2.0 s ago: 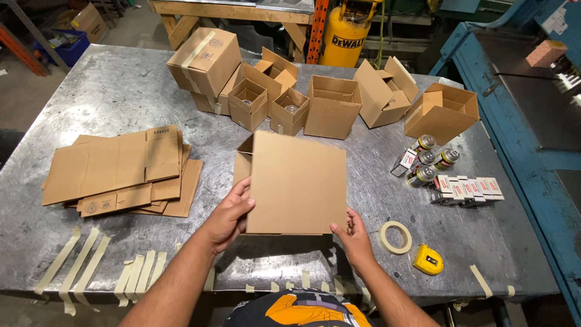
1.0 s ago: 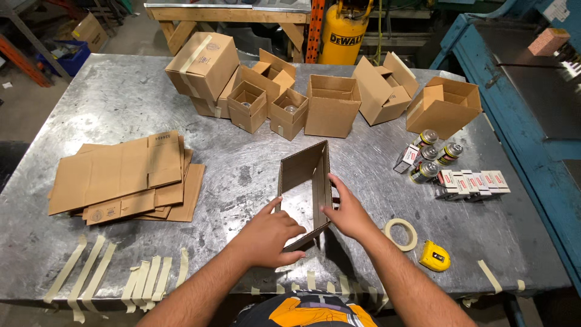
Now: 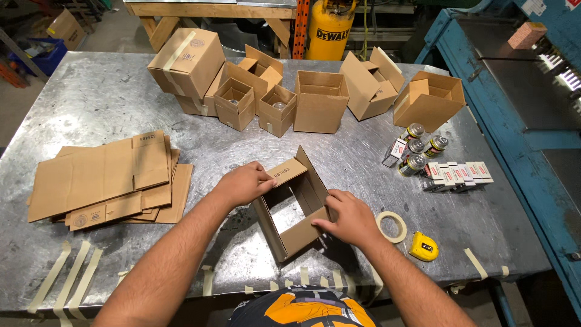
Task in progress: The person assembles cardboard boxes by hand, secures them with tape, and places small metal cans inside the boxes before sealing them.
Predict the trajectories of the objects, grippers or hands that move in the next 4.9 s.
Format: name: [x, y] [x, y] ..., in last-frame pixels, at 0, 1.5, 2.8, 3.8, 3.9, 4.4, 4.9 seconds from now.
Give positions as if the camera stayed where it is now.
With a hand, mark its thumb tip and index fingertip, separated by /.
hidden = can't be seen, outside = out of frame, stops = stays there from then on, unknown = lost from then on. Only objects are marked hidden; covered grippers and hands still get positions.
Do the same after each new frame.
brown cardboard box with round stamp: [289, 207] [290, 212] [288, 178] [288, 175] [288, 174] stops
left hand: [272, 182]/[272, 184] [292, 209]/[280, 184] [258, 163]/[250, 159] [296, 202]/[310, 162] [295, 204]/[311, 163] [291, 203]/[310, 170] [292, 202]/[306, 168]
right hand: [317, 223]/[329, 209] [307, 230]/[302, 204] [318, 169]/[329, 154] [317, 164]/[323, 149] [317, 164]/[323, 149] [318, 165]/[324, 149] [340, 188]/[349, 175]

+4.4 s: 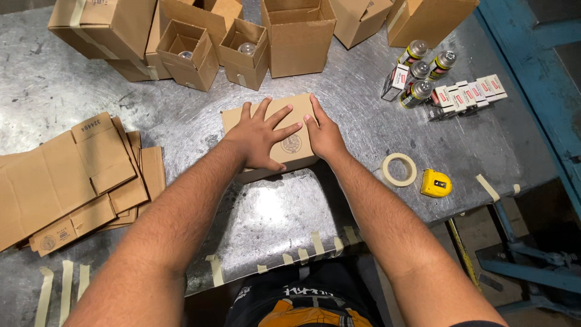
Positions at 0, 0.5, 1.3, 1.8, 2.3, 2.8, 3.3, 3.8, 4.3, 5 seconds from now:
brown cardboard box with round stamp: [271, 136] [273, 136] [336, 147] [372, 165] stops
long masking tape strip: [488, 188] [488, 188] [488, 188] [488, 188] [488, 188] [488, 188] [465, 190] [471, 195] [521, 208] [534, 216]
left hand: [284, 171]/[298, 127] [284, 168]/[293, 124] [360, 149]/[365, 124] [469, 219]/[455, 209] [461, 200]/[454, 195] [413, 210]/[404, 205] [406, 238]/[402, 233] [421, 243]/[420, 240] [500, 238]/[480, 248] [511, 206]/[505, 208]
right hand: [307, 119]/[310, 96] [338, 140]/[345, 122] [470, 255]/[463, 249] [455, 288]/[450, 283] [449, 321]/[446, 321] [489, 233]/[489, 228] [466, 213]/[472, 202] [474, 212]/[472, 210] [522, 225]/[515, 221] [534, 240]/[529, 234]

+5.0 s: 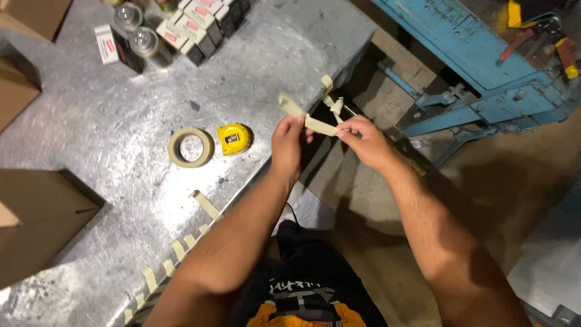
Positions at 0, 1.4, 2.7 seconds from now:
long masking tape strip: [310, 122] [327, 241] [128, 195]
short masking tape strip: [328, 86] [360, 193] [268, 200]
left hand: [301, 116]/[304, 119] [320, 236]/[328, 232] outside
right hand: [341, 136]/[338, 131] [348, 223]/[344, 212] [258, 194]/[249, 191]

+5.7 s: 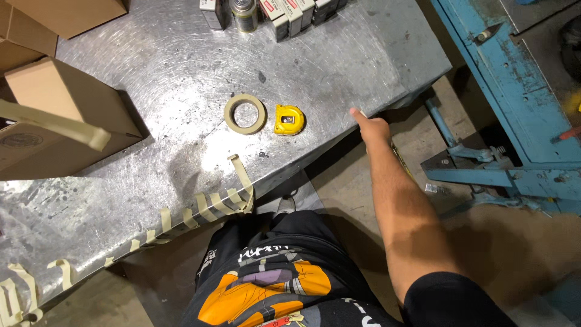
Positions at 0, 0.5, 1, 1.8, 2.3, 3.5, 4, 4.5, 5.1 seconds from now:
brown cardboard box with round stamp: [64, 120] [64, 120] [64, 120] [64, 120] [64, 120] [26, 107] [59, 108] [46, 115] [33, 110]
long masking tape strip: hidden hidden [23, 109] outside outside [97, 95] [18, 92] [20, 109] [23, 113]
right hand: [350, 110]/[363, 126] [395, 125]/[383, 143] [318, 99]/[321, 84] outside outside [58, 70]/[59, 71] outside outside outside

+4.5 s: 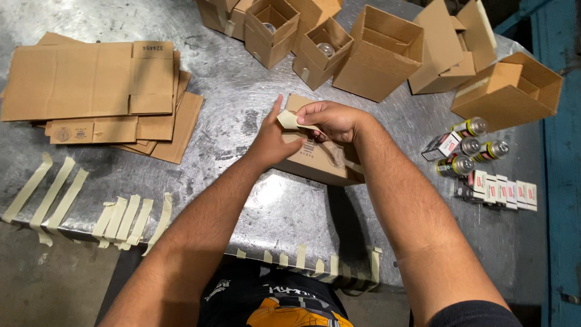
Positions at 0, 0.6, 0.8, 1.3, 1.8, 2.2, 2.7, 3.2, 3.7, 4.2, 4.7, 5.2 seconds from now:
long masking tape strip: [322, 136] [322, 140] [320, 140] [314, 133] [312, 133] [312, 132] [311, 131] [313, 132] [312, 131] [319, 137] [322, 131] [336, 134]
left hand: [303, 145]/[298, 117] [304, 142]/[295, 118] [297, 137]/[292, 116] [264, 112]/[266, 104] [258, 107]/[257, 95] [264, 107]/[256, 95] [262, 109]/[254, 97] [266, 113]/[258, 106] [279, 124]/[271, 115] [307, 144]/[303, 100] [314, 146]/[304, 105] [317, 147]/[317, 121]
right hand: [300, 123]/[298, 122] [293, 126]/[292, 128] [292, 128]/[292, 128] [297, 123]/[296, 125] [295, 124]/[298, 121] [295, 122]/[300, 121] [295, 124]/[301, 121] [293, 124]/[306, 118] [294, 122]/[309, 119] [294, 122]/[309, 119] [324, 134]/[331, 138] [377, 142]/[376, 140]

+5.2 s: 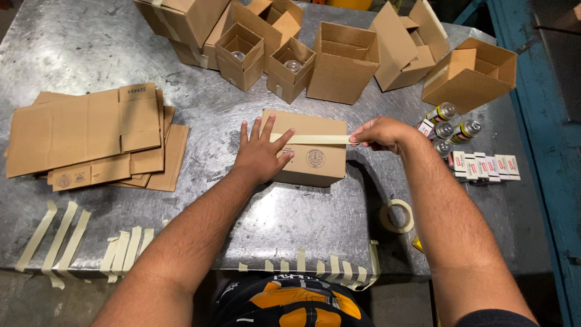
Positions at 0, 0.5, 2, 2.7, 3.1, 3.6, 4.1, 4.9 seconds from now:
brown cardboard box with round stamp: [302, 148] [302, 148] [304, 145] [303, 149] [305, 150] [305, 157] [306, 162] [310, 163]
long masking tape strip: [310, 140] [310, 143] [305, 144] [303, 145] [305, 145] [303, 183] [301, 181] [311, 160]
left hand: [295, 154]/[292, 131] [294, 153]/[291, 132] [291, 156]/[289, 132] [277, 145]/[256, 124] [279, 138]/[270, 136] [278, 188]/[249, 145] [282, 177]/[245, 143] [292, 158]/[267, 149]
right hand: [352, 141]/[351, 140] [358, 149]/[359, 143] [353, 160]/[353, 155] [338, 157]/[330, 157] [341, 154]/[331, 159] [370, 197]/[353, 155] [343, 183]/[352, 169] [338, 159]/[355, 160]

